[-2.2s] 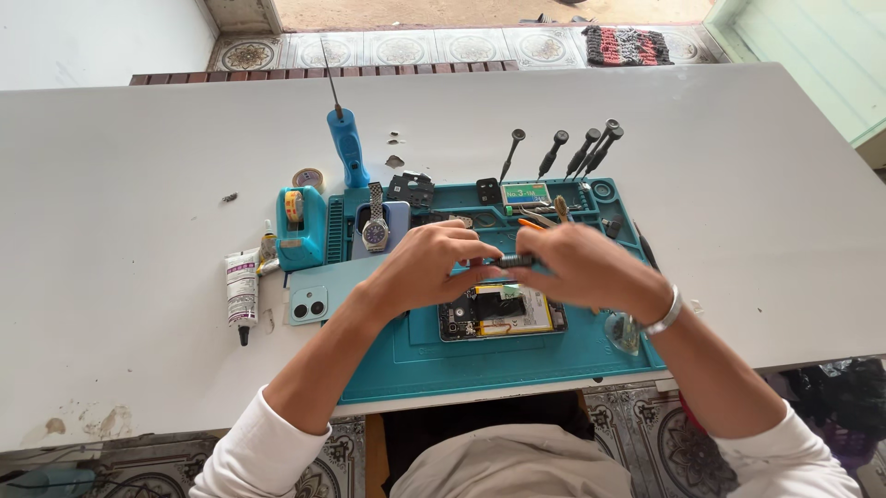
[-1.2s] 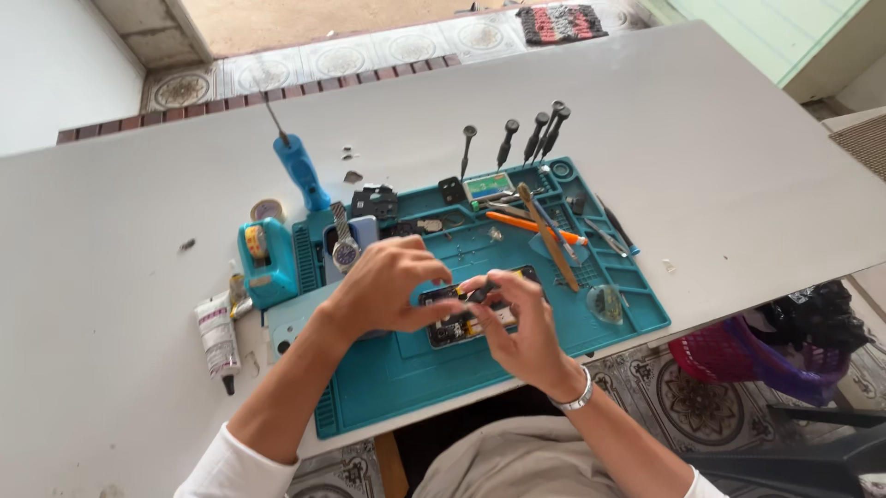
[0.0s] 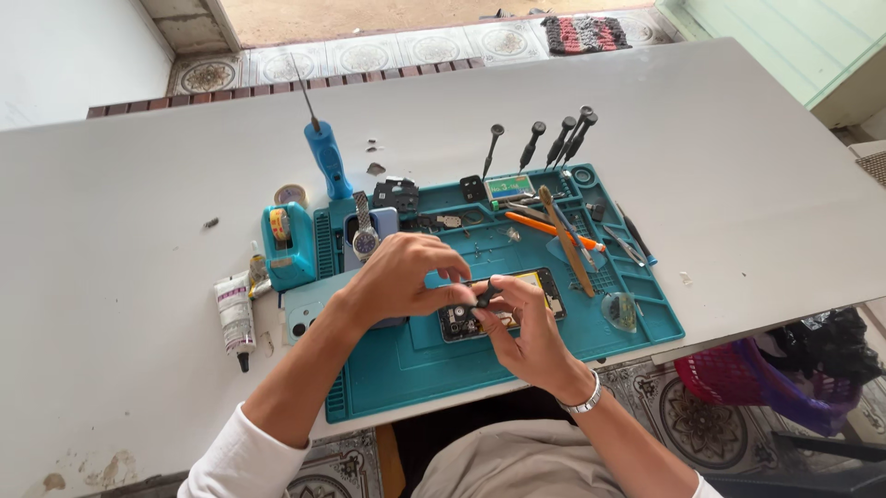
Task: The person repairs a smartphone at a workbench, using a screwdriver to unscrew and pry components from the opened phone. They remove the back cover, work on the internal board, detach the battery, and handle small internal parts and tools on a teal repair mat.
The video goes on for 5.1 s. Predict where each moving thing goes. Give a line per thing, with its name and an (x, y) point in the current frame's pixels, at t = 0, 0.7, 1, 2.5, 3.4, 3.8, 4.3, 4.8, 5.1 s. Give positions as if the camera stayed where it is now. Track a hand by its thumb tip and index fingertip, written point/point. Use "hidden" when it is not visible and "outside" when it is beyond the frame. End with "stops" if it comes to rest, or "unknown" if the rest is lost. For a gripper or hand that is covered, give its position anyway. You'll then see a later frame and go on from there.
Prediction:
left hand: (474, 305)/(463, 280) (479, 324)/(473, 299) (480, 330)/(470, 310) (473, 341)/(426, 303) (467, 348)/(442, 305) (462, 346)/(460, 304) (459, 340)/(449, 293) (463, 321)/(454, 288) (462, 318)/(453, 285)
right hand: (480, 314)/(494, 281) (473, 296)/(476, 288) (467, 303)/(471, 286) (456, 318)/(488, 300) (460, 310)/(491, 298) (461, 313)/(493, 299) (490, 289)/(506, 274) stops

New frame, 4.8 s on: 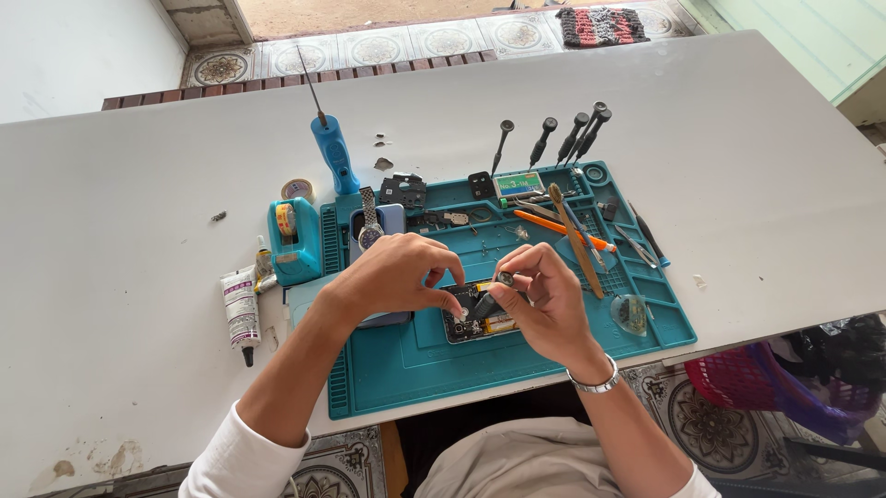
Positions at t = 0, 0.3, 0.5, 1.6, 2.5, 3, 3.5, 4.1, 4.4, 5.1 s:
left hand: (462, 320)/(454, 286) (462, 317)/(454, 283) (462, 317)/(455, 284) (460, 294)/(454, 277) (478, 307)/(427, 303) (462, 281)/(456, 277) (466, 285)/(455, 278) (466, 287)/(455, 278) (466, 287)/(455, 278) (472, 294)/(480, 290)
right hand: (493, 289)/(509, 276) (495, 290)/(509, 273) (491, 288)/(507, 276) (463, 323)/(466, 277) (491, 308)/(490, 283) (514, 289)/(512, 266) (504, 293)/(503, 272) (508, 293)/(506, 271) (507, 294)/(503, 273) (499, 306)/(496, 283)

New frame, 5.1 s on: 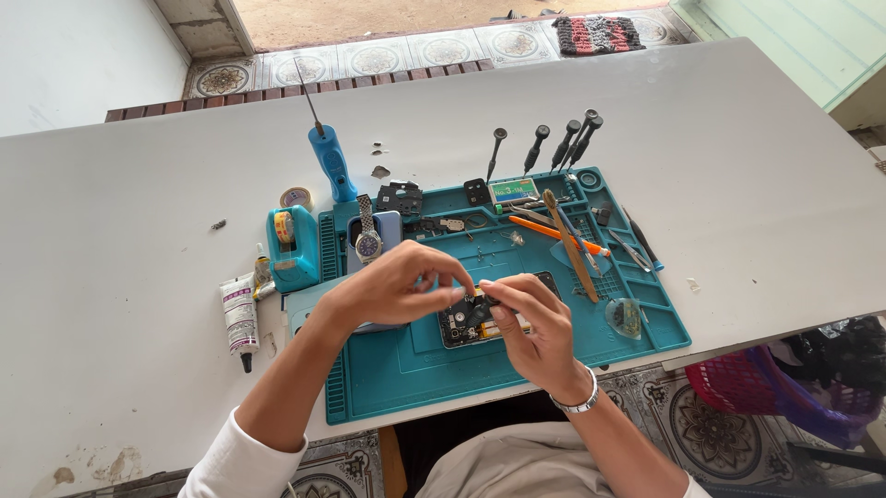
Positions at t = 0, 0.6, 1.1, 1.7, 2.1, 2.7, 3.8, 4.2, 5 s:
dark precision screwdriver: (479, 310) (466, 308) (469, 310) (480, 304) (479, 308) (479, 310) (499, 301) (504, 300) (511, 297)
left hand: (463, 297)/(471, 293) (465, 327)/(470, 315) (455, 348)/(436, 315) (460, 302)/(419, 300) (452, 286)/(443, 287) (446, 294)/(445, 289) (448, 337)/(457, 329) (450, 335)/(459, 332) (455, 333)/(449, 332)
right hand: (489, 309)/(486, 286) (463, 313)/(457, 289) (452, 327)/(470, 303) (475, 302)/(489, 284) (476, 305)/(486, 287) (480, 304)/(489, 286) (512, 284)/(520, 272) (524, 273)/(530, 264) (531, 270)/(534, 263)

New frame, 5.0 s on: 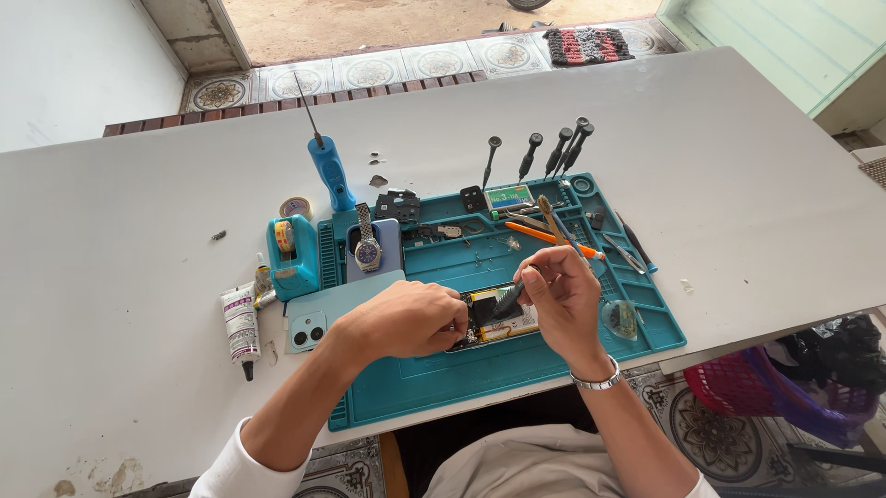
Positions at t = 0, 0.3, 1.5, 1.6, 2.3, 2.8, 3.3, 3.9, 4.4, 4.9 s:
dark precision screwdriver: (508, 299) (508, 299) (504, 332) (498, 326) (481, 318) (477, 322) (478, 316) (467, 315) (482, 322) (495, 323)
left hand: (454, 336)/(448, 335) (459, 327)/(452, 327) (466, 270)/(467, 266) (464, 271)/(463, 266) (457, 275)/(453, 261) (459, 274)/(455, 259) (465, 271)/(463, 262) (475, 279)/(475, 275) (468, 324)/(490, 310) (479, 353)/(478, 329)
right hand: (527, 272)/(530, 265) (529, 272)/(532, 264) (500, 324)/(503, 303) (492, 334)/(496, 304) (473, 336)/(486, 300) (455, 328)/(480, 303) (464, 330)/(486, 293) (452, 333)/(469, 288) (492, 316)/(492, 299) (485, 335)/(492, 303)

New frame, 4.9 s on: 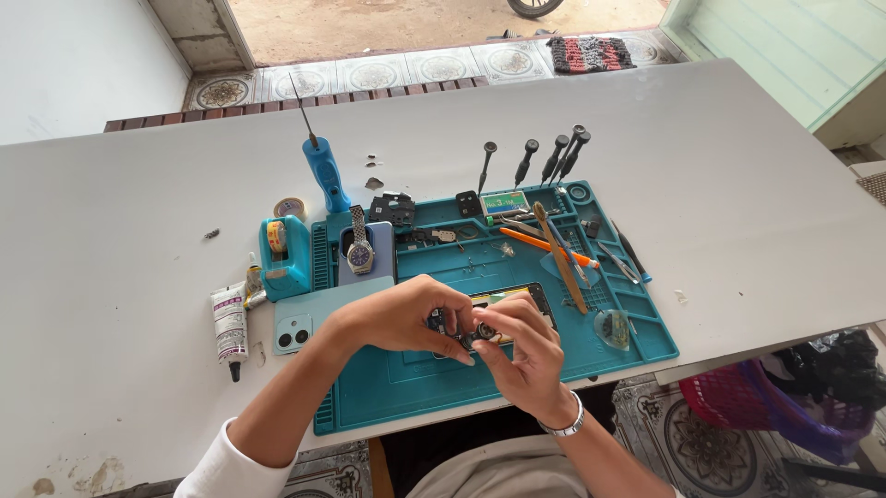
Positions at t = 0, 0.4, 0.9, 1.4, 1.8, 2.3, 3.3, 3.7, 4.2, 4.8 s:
dark precision screwdriver: (480, 332) (473, 335) (480, 334) (467, 333) (467, 326) (475, 322) (468, 322) (460, 331) (465, 334) (474, 330)
left hand: (464, 362)/(464, 337) (466, 362)/(473, 335) (466, 370)/(461, 335) (464, 370)/(454, 342) (465, 364)/(429, 334) (457, 350)/(451, 316) (453, 348)/(451, 313) (448, 364)/(446, 335) (440, 354)/(392, 324) (443, 365)/(436, 330)
right hand: (470, 344)/(477, 311) (474, 341)/(485, 319) (477, 343)/(504, 323) (458, 345)/(486, 319) (462, 334)/(485, 303) (480, 319)/(500, 296) (468, 322)/(476, 296) (454, 343)/(458, 320) (450, 346)/(468, 322) (478, 325)/(490, 304)

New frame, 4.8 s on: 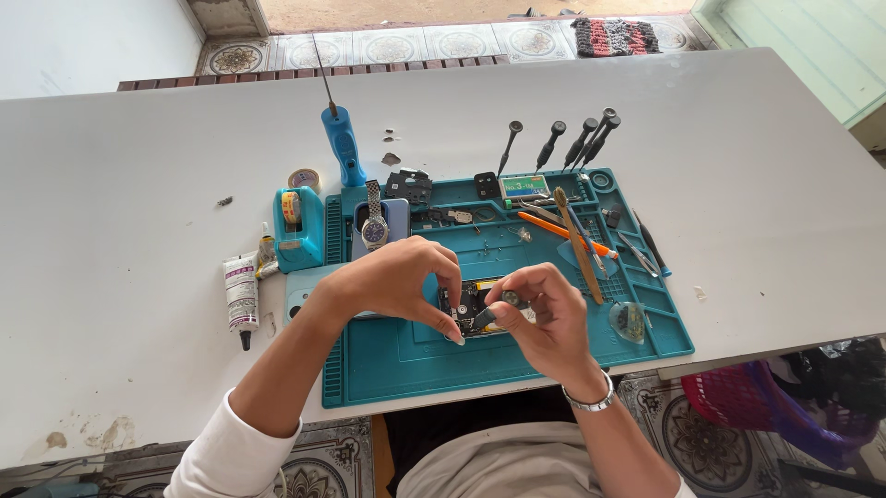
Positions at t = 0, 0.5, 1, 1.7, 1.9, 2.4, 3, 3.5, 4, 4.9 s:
dark precision screwdriver: (489, 314) (490, 312) (497, 301) (620, 281) (604, 280) (610, 291) (595, 293) (596, 291) (604, 295) (605, 299)
left hand: (455, 347)/(449, 311) (455, 346)/(450, 309) (461, 336)/(463, 309) (495, 252)/(491, 247) (489, 251)/(488, 248) (515, 278)/(504, 274) (541, 328)/(534, 312) (591, 341)/(597, 271) (589, 321)/(595, 300) (588, 335)/(557, 307)
right hand: (493, 309)/(507, 288) (492, 307)/(508, 290) (514, 290)/(531, 277) (636, 265)/(665, 265) (601, 265)/(625, 260) (595, 298)/(630, 276) (579, 300)/(610, 275) (576, 296)/(617, 274) (611, 297)/(617, 289) (581, 300)/(614, 293)

